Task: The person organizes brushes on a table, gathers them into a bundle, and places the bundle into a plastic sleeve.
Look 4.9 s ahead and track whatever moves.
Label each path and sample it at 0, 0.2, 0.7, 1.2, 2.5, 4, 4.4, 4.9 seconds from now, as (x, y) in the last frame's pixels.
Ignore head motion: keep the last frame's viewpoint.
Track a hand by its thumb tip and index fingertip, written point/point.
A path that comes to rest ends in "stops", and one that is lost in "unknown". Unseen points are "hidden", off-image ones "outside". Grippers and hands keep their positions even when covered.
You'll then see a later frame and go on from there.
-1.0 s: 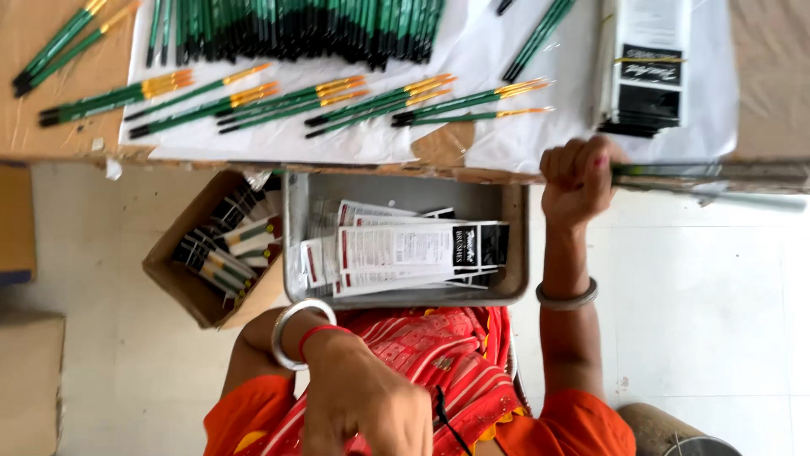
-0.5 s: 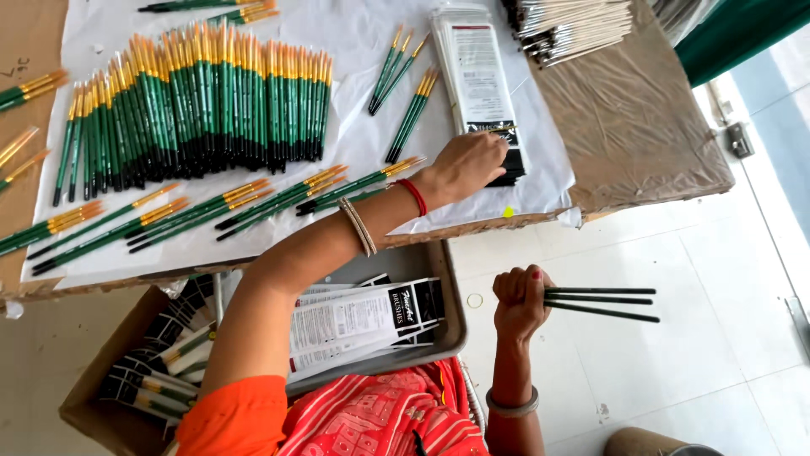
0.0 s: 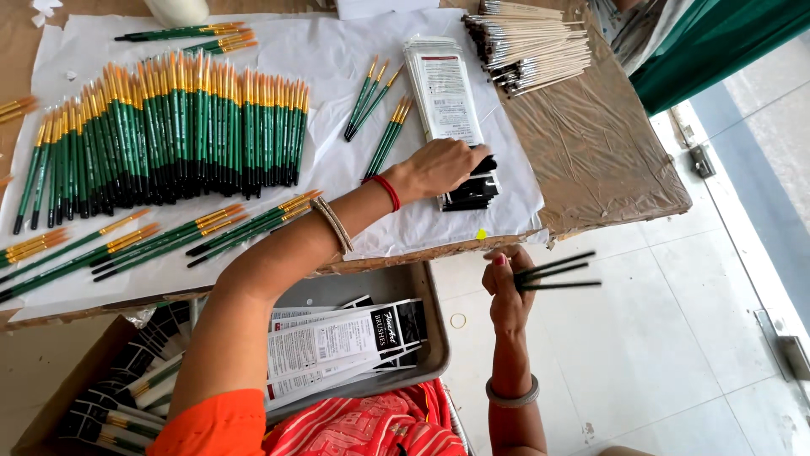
small bundle of green paintbrushes: (544, 272) (547, 226) (476, 206) hidden (473, 274) (390, 188) (336, 249) hidden
printed plastic brush sleeve: (449, 108) (448, 101) (456, 105) (464, 126) (362, 296) (303, 284) (292, 288) (254, 282)
left hand: (468, 168)/(477, 157) (472, 158)/(490, 151) (476, 163)/(490, 138) (501, 191)/(495, 186) (365, 318)/(364, 252) (344, 289)/(340, 277) (336, 278)/(339, 261) (311, 270)/(310, 259)
right hand: (503, 256)/(492, 261) (499, 235)/(486, 214) (493, 193)/(478, 171) (485, 184)/(479, 165) (414, 297)/(409, 275) (375, 180)/(372, 204) (330, 229)/(328, 215) (357, 282)/(360, 237)

